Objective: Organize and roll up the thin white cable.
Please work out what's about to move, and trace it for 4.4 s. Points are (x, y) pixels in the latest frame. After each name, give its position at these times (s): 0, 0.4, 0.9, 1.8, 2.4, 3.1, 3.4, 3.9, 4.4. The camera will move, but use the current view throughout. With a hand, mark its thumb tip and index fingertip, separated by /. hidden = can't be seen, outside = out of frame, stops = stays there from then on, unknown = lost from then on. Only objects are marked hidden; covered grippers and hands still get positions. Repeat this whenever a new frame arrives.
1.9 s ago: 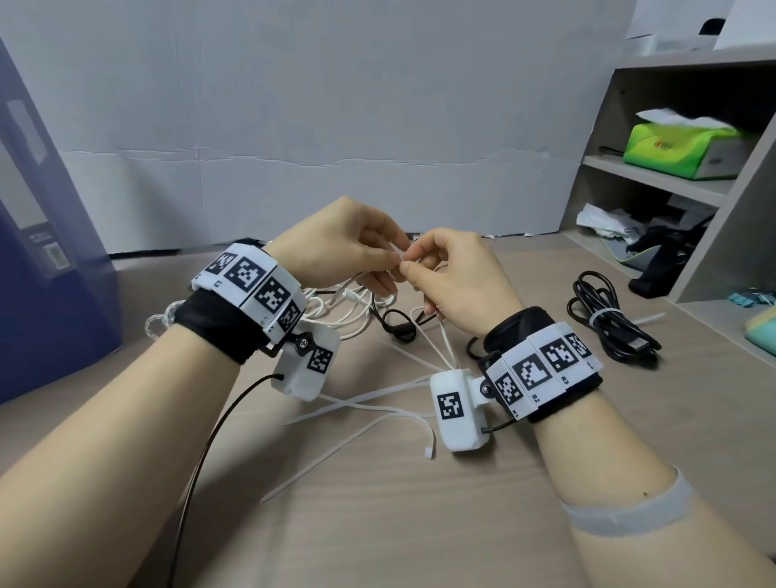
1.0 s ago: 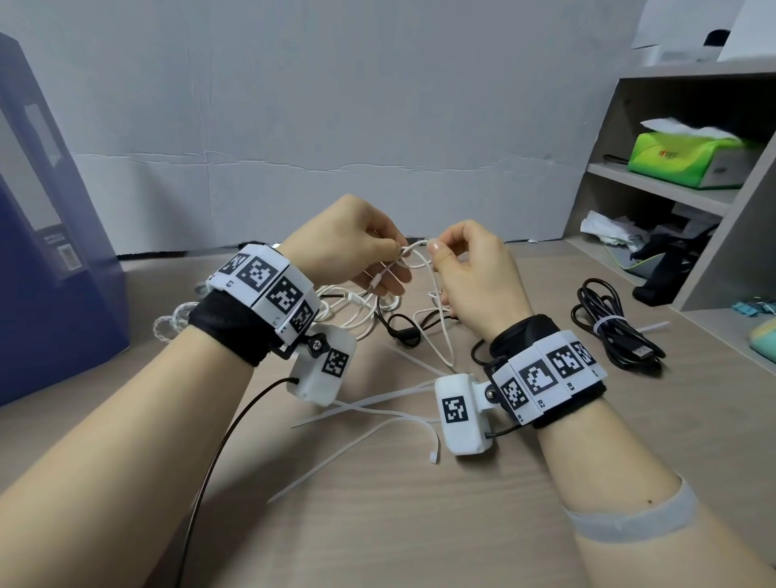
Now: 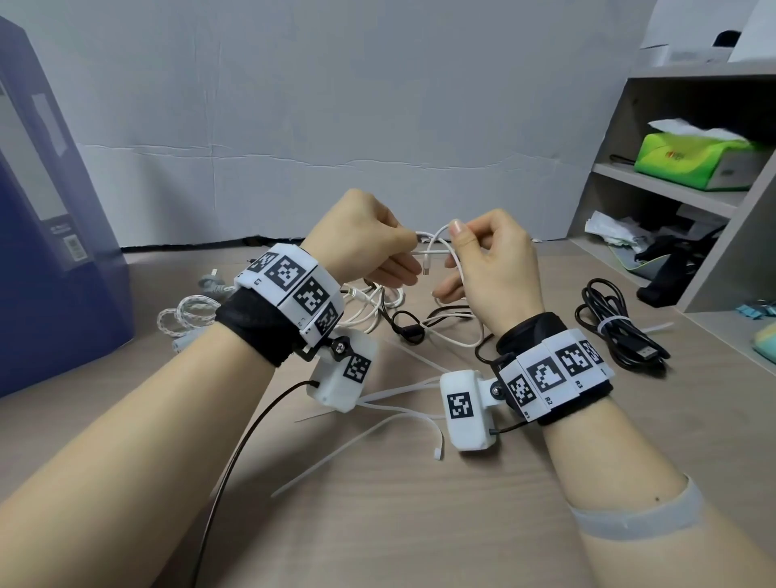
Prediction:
thin white cable: (436, 249) (445, 250) (416, 238) (395, 241) (348, 237) (389, 260) (398, 241) (358, 233) (409, 231)
left hand: (404, 245)/(407, 255) (428, 267)/(430, 276) (403, 223)/(412, 236) (420, 219)/(405, 244) (313, 184)/(319, 190) (405, 241)/(403, 255) (407, 237)/(405, 254) (343, 222)/(345, 223) (447, 236)/(418, 265)
right hand: (457, 220)/(462, 241) (466, 210)/(469, 231) (451, 223)/(440, 260) (410, 266)/(408, 274) (416, 266)/(415, 278) (414, 269)/(413, 279) (411, 265)/(420, 277) (413, 276)/(414, 287) (415, 270)/(411, 281)

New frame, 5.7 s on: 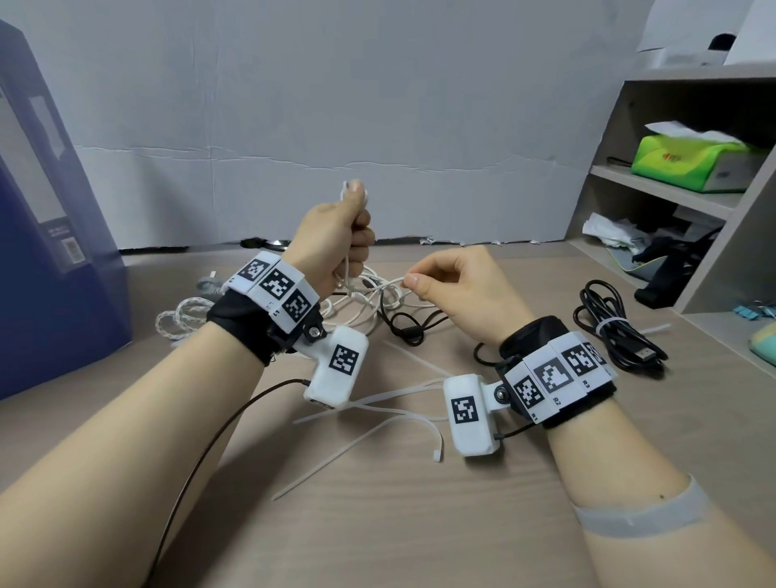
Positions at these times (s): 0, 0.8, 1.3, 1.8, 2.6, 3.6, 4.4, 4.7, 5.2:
thin white cable: (349, 249) (384, 233) (359, 207) (401, 224) (316, 216) (394, 232) (407, 234) (403, 233) (432, 258)
left hand: (361, 177)/(358, 219) (396, 208)/(385, 245) (391, 190)/(372, 235) (430, 240)/(416, 258) (331, 196)/(328, 214) (403, 235)/(394, 254) (431, 238)/(429, 263) (424, 236)/(415, 265) (450, 275)/(431, 295)
right hand: (406, 279)/(405, 287) (408, 266)/(417, 279) (425, 252)/(417, 267) (424, 253)/(417, 269) (414, 273)/(411, 285) (412, 269)/(418, 275) (434, 249)/(427, 264) (419, 262)/(412, 270) (460, 227)/(452, 235)

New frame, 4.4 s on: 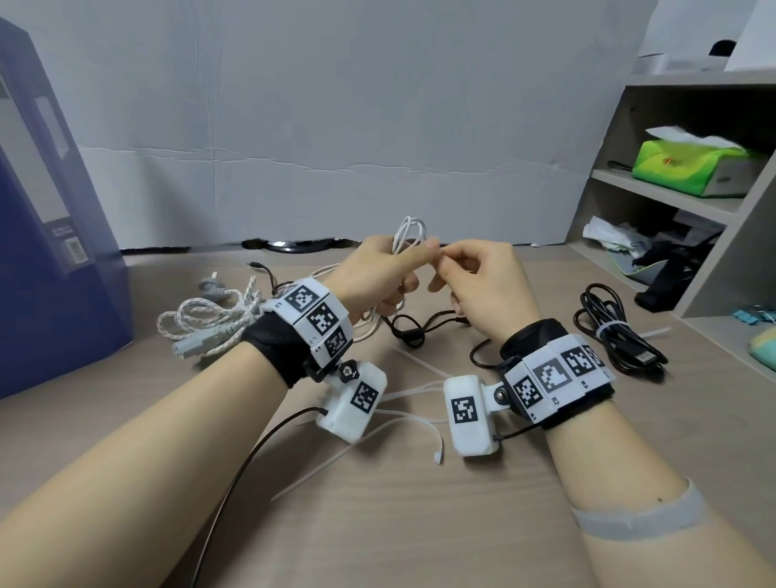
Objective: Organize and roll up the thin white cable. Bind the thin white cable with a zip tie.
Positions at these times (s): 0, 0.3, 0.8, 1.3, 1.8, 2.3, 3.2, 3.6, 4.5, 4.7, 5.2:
thin white cable: (409, 236) (405, 235) (433, 261) (419, 267) (426, 282) (362, 214) (353, 209) (363, 204) (405, 242) (389, 230) (376, 210)
white zip tie: (422, 363) (422, 363) (422, 363) (422, 363) (422, 363) (425, 366) (419, 359) (432, 297) (464, 231) (458, 234) (445, 231)
left hand: (433, 241)/(430, 266) (426, 239)/(417, 267) (452, 277)/(432, 297) (434, 303)/(426, 296) (431, 316)/(423, 307) (380, 204)/(385, 237) (364, 216)/(366, 219) (381, 224)/(372, 225) (417, 256)/(419, 280) (400, 239)/(406, 263) (387, 209)/(403, 232)
right hand: (436, 252)/(429, 266) (421, 265)/(414, 272) (461, 230)/(454, 238) (453, 245)/(452, 259) (441, 260)/(438, 275) (397, 343)/(399, 343) (427, 361)/(433, 357) (430, 281)/(438, 295) (451, 231)/(439, 247) (448, 236)/(432, 251) (451, 228)/(429, 235)

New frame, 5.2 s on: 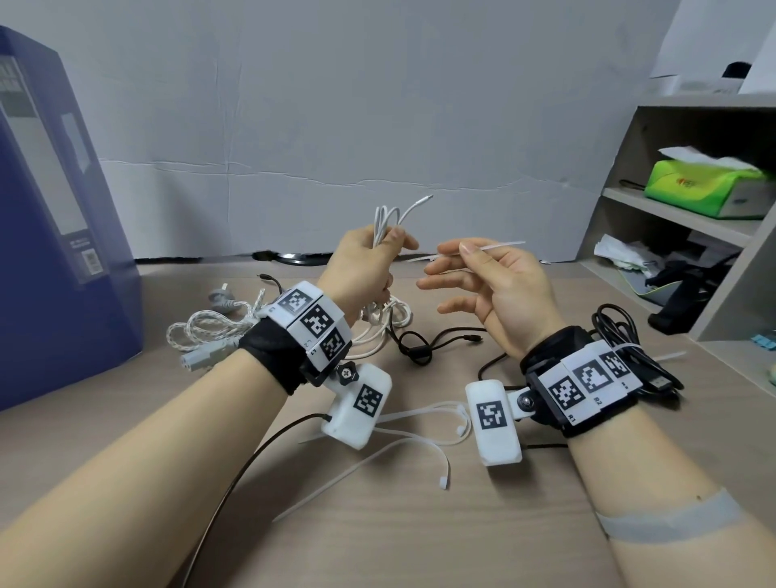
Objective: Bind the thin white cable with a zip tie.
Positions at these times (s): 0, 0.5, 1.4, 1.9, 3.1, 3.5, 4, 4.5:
thin white cable: (386, 227) (387, 239) (419, 278) (427, 275) (413, 288) (417, 288) (403, 294) (425, 290)
white zip tie: (455, 252) (425, 263) (441, 251) (440, 247) (435, 257) (447, 251) (422, 250) (434, 248)
left hand: (397, 226)/(412, 249) (392, 245)/(404, 261) (429, 289)/(438, 261) (436, 288)/(455, 209) (409, 245)/(416, 257) (402, 257)/(412, 266) (404, 270)/(401, 293) (434, 250)/(425, 278)
right hand: (461, 247)/(438, 253) (443, 261)/(423, 259) (432, 254)/(413, 262) (433, 255)/(417, 269) (434, 260)/(428, 285) (436, 248)/(415, 259) (422, 248)/(402, 270) (446, 252)/(437, 284)

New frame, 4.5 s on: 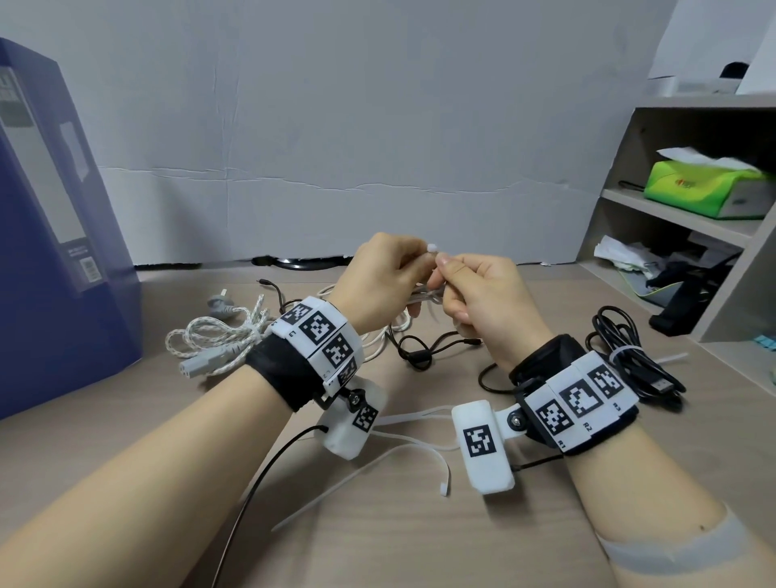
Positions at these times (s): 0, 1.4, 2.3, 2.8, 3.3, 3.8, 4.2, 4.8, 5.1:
thin white cable: (423, 295) (435, 298) (426, 300) (428, 287) (446, 307) (439, 314) (435, 323) (444, 330) (440, 310)
white zip tie: (432, 252) (435, 262) (440, 270) (448, 270) (451, 269) (445, 284) (450, 290) (465, 280) (464, 274)
left hand: (432, 254)/(423, 282) (435, 263)/(445, 280) (429, 271)/(431, 294) (468, 289)/(449, 294) (463, 274)/(441, 283) (450, 292)/(438, 299) (459, 311)/(435, 311) (458, 298)/(431, 314) (446, 274)/(419, 304)
right hand: (444, 256)/(436, 288) (444, 250)/(438, 282) (434, 269)/(443, 257) (446, 257)/(450, 264) (452, 260)/(463, 267) (448, 280)/(453, 284) (455, 282)/(462, 285) (492, 264)/(504, 271) (493, 269)/(506, 276)

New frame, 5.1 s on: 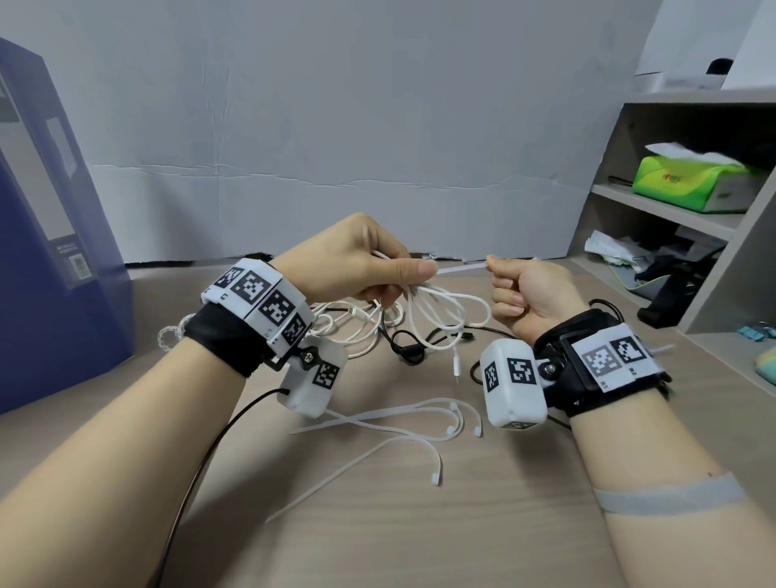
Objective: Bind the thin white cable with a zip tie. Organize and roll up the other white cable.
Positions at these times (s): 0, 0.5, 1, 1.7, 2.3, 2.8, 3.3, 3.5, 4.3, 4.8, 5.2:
thin white cable: (430, 303) (437, 265) (442, 264) (444, 237) (313, 265) (248, 311) (258, 316) (263, 319) (301, 338) stops
white zip tie: (455, 268) (431, 265) (437, 298) (425, 254) (317, 246) (286, 253) (254, 260) (254, 260) hidden hidden hidden
thicker white cable: (354, 324) (354, 324) (354, 324) (354, 324) (354, 324) (354, 324) (385, 326) (394, 322) (455, 262) (512, 297) (504, 315)
left hand: (436, 267)/(410, 298) (425, 239)/(399, 274) (432, 240)/(420, 280) (421, 220)/(413, 255) (325, 258)/(321, 262) (234, 303)/(212, 299) (371, 354)/(353, 322) (360, 344)/(345, 337) (415, 171)/(428, 186) (465, 212)/(483, 216) (486, 232)/(494, 239)
right hand: (484, 263)/(497, 270) (479, 269)/(475, 270) (430, 266)/(417, 273) (432, 263)/(422, 282) (416, 317)/(416, 318) (405, 329)/(405, 332) (406, 331)/(408, 334) (407, 330)/(408, 334) (435, 264)/(487, 221) (417, 289)/(418, 248) (425, 267)/(427, 260)

